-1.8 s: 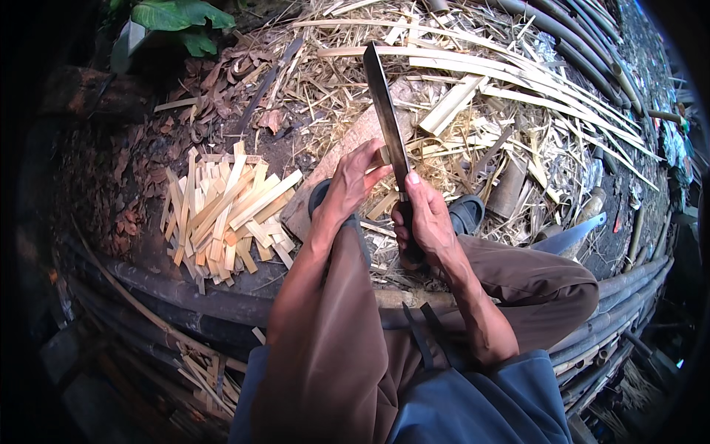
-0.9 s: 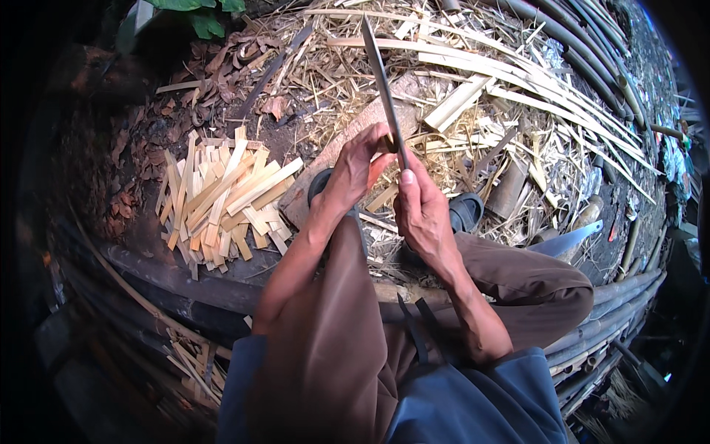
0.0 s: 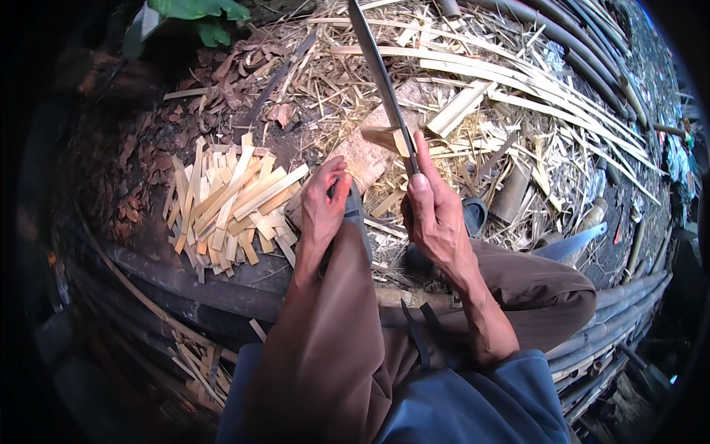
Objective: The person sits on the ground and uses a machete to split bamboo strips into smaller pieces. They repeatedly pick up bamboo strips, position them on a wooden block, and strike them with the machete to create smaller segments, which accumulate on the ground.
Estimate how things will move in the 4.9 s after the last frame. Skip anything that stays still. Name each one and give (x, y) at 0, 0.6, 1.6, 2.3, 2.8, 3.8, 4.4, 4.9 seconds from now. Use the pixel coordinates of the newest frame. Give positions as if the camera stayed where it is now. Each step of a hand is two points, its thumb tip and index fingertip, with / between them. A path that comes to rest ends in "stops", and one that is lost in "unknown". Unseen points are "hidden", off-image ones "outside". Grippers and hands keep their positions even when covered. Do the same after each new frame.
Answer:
machete with dark handle: (398, 124) (387, 132) (362, 179) (400, 180) (366, 188) (375, 189) (398, 189) (397, 198)
short thick bamboo piece: (385, 139) (387, 131) (343, 165) (331, 150) (322, 138) stops
thin bamboo slat with brownish back: hidden hidden (377, 135) (339, 140) (358, 165) (348, 163) (349, 143) (408, 178)
left hand: (348, 178)/(336, 156) (410, 133)/(402, 115) (357, 103)/(347, 109) (309, 128)/(307, 140) (317, 157)/(332, 173) (310, 154)/(326, 170) (273, 160)/(300, 154) (378, 185)/(369, 167)
right hand: (408, 178)/(410, 154) (393, 184)/(397, 165) (391, 216)/(398, 203) (406, 225)/(419, 216) (380, 223)/(381, 231) (385, 219)/(386, 223) (404, 211)/(415, 202) (410, 167)/(400, 177)

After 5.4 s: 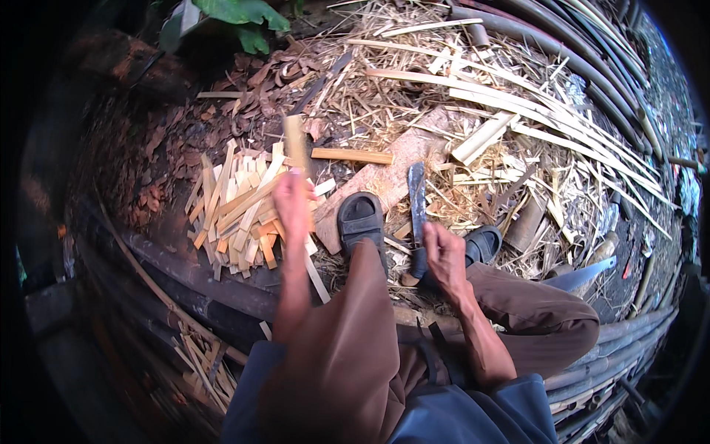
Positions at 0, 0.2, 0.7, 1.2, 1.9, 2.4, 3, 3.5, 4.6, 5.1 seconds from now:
machete with dark handle: (418, 219) (418, 219) (421, 218) (395, 199) (395, 198) (436, 185) (422, 171) (419, 174) (412, 162) (411, 152)
short thick bamboo piece: (352, 157) (352, 157) (344, 157) (356, 170) (365, 170) (372, 173) (400, 183) (409, 185) (406, 180) (401, 177)
thin bamboo slat with brownish back: (296, 150) (233, 187) (250, 189) stops
left hand: (296, 171)/(307, 177) (239, 197)/(226, 195) (324, 150)/(307, 154) (330, 166)/(333, 161) (335, 165)/(335, 154) (356, 167)/(353, 155) (413, 191)/(406, 179) (413, 194)/(417, 171) (413, 187)/(413, 166) (407, 205)/(380, 159)
right hand: (427, 228)/(429, 238) (418, 242)/(429, 221) (420, 261)/(428, 249) (403, 250)/(414, 237) (403, 228)/(409, 232) (436, 220)/(435, 230) (434, 203)/(420, 183) (432, 204)/(421, 225) (420, 207)/(418, 183) (420, 202)/(418, 180)

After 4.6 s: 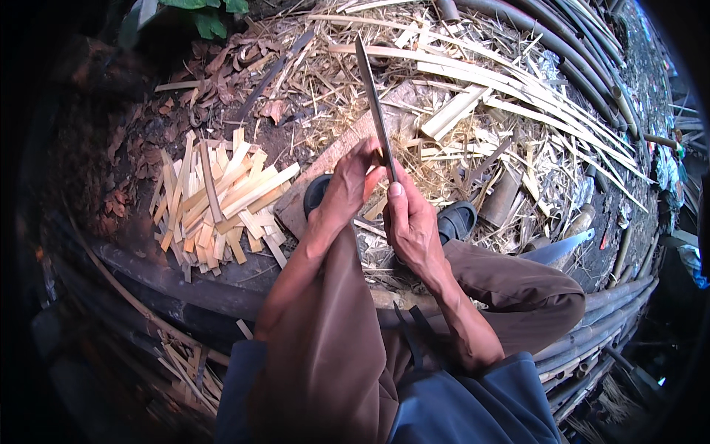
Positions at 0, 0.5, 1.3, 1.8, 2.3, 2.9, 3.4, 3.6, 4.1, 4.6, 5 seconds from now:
machete with dark handle: (383, 139) (381, 129) (365, 127) (367, 134) (353, 147) (366, 191) (371, 170) (331, 180) (330, 179) (333, 182) (363, 182)
short thick bamboo piece: (376, 159) (371, 155) (369, 139) (362, 138) (357, 147) (316, 150) hidden hidden hidden hidden hidden
thin pale bamboo slat: hidden hidden hidden hidden hidden (357, 108) (348, 150) stops
left hand: (385, 166)/(383, 144) (378, 185)/(347, 138) (396, 149)/(375, 109) (396, 128)/(385, 112) (388, 123)/(376, 112) (296, 80)/(295, 85) (304, 144)/(300, 147) (303, 146)/(311, 153) (292, 146)/(303, 154) (294, 147)/(304, 156) (301, 146)/(310, 158)
right hand: (393, 187)/(389, 161) (394, 181)/(389, 159) (378, 173)/(386, 151) (376, 185)/(382, 172) (372, 187)/(377, 176) (382, 232)/(387, 225) (381, 222)/(393, 211) (353, 223)/(362, 219) (354, 216)/(365, 217) (358, 219)/(367, 223) (377, 210)/(385, 217)

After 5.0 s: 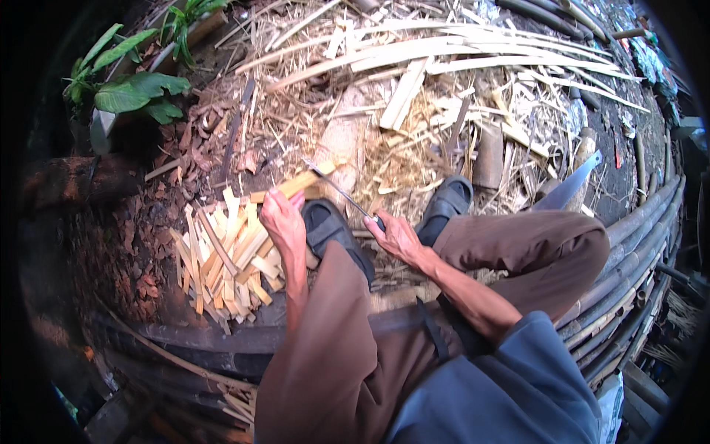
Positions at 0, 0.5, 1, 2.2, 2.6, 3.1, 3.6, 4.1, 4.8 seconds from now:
machete with dark handle: (347, 198) (358, 187) (393, 166) (358, 169) (347, 153) (334, 165) (333, 161) (321, 151) (323, 153)
short thick bamboo piece: hidden (288, 198) (281, 196) (314, 191) (335, 178) (339, 177) (340, 174) (338, 172) (329, 178)
thin pale bamboo slat: (295, 184) (233, 253) stops
left hand: (273, 191)/(288, 196) (205, 277)/(195, 276) (276, 191)/(242, 199) (310, 182)/(310, 175) (349, 172)/(338, 176) (354, 177)/(346, 168) (349, 181)/(344, 165) (348, 178)/(340, 168) (316, 207)/(305, 198)
right hand: (369, 219)/(381, 222) (377, 210)/(386, 213) (405, 194)/(411, 210) (375, 214)/(380, 203) (366, 190)/(359, 167) (359, 190)/(363, 214) (355, 193)/(345, 177) (350, 199)/(341, 174) (347, 192)/(343, 171)

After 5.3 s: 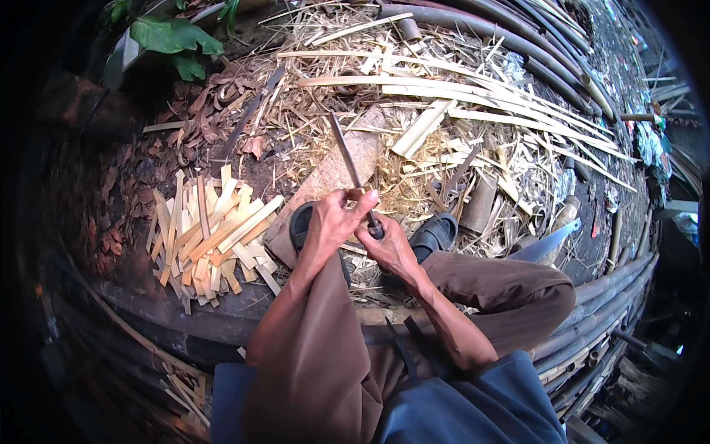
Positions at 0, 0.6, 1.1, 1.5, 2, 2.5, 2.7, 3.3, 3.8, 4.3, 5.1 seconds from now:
machete with dark handle: (354, 178) (363, 191) (346, 192) (378, 186) (423, 188) (379, 176) (373, 188) (360, 205) (360, 213) (367, 211) (367, 210)
short thick bamboo piece: (357, 194) (342, 203) (329, 180) (283, 196) (283, 196) (283, 196) (283, 196) (283, 196) (283, 196) (283, 196) (292, 193)
thin yellowish bamboo slat: hidden (386, 212) (399, 186) (399, 186) (399, 183) (342, 173) (321, 180) (325, 190) (320, 189) (332, 186) (211, 223)
left hand: (372, 196)/(354, 204) (391, 225)/(367, 211) (357, 213)/(342, 199) (301, 166)/(289, 145) (374, 205)/(373, 197) (340, 190)/(352, 184) (303, 156)/(315, 160) (306, 183)/(311, 183) (293, 183)/(303, 183) (309, 179)/(315, 179) (281, 188)/(271, 181)
right hand: (359, 228)/(361, 220) (372, 228)/(369, 231) (352, 226)/(364, 229) (383, 227)/(388, 237) (410, 225)/(409, 232) (369, 222)/(372, 214) (386, 221)/(389, 211) (369, 231)/(370, 238) (367, 242)/(370, 248) (373, 241)/(374, 248) (377, 238)/(376, 249)

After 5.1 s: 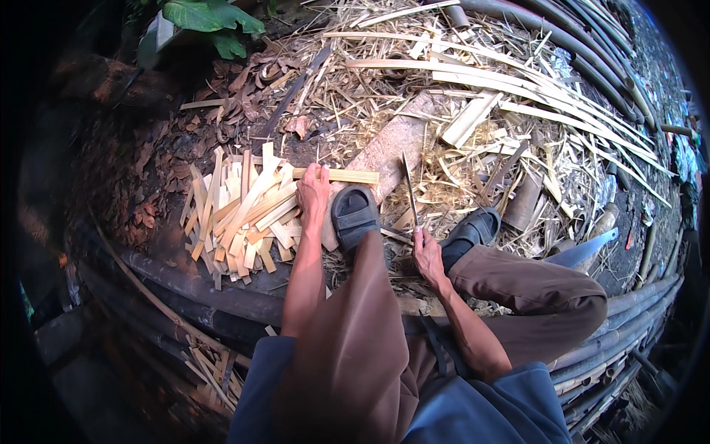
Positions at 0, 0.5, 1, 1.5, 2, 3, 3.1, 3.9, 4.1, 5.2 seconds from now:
machete with dark handle: (412, 198) (420, 184) (424, 157) (419, 162) (421, 162) (421, 146) (425, 136) (417, 156) (418, 157) (426, 196)
short thick bamboo piece: (336, 175) (340, 155) (396, 168) (407, 173) (410, 172) (419, 167) (420, 159) (410, 181) (411, 181) (393, 198)
left hand: (324, 169)/(314, 162) (356, 153)/(356, 145) (394, 159)/(402, 169) (405, 167)/(411, 180) (409, 167)/(416, 179) (414, 160)/(421, 172) (420, 155)/(421, 166) (387, 164)/(418, 181) (385, 162)/(417, 184) (454, 251)/(452, 238)
right hand: (419, 227)/(416, 238) (418, 223)/(426, 203) (441, 187)/(419, 201) (438, 192)/(423, 217) (439, 191)/(427, 220) (432, 192)/(426, 170) (438, 188)/(432, 164) (423, 213)/(428, 185) (425, 216)/(426, 191) (427, 247)/(431, 240)

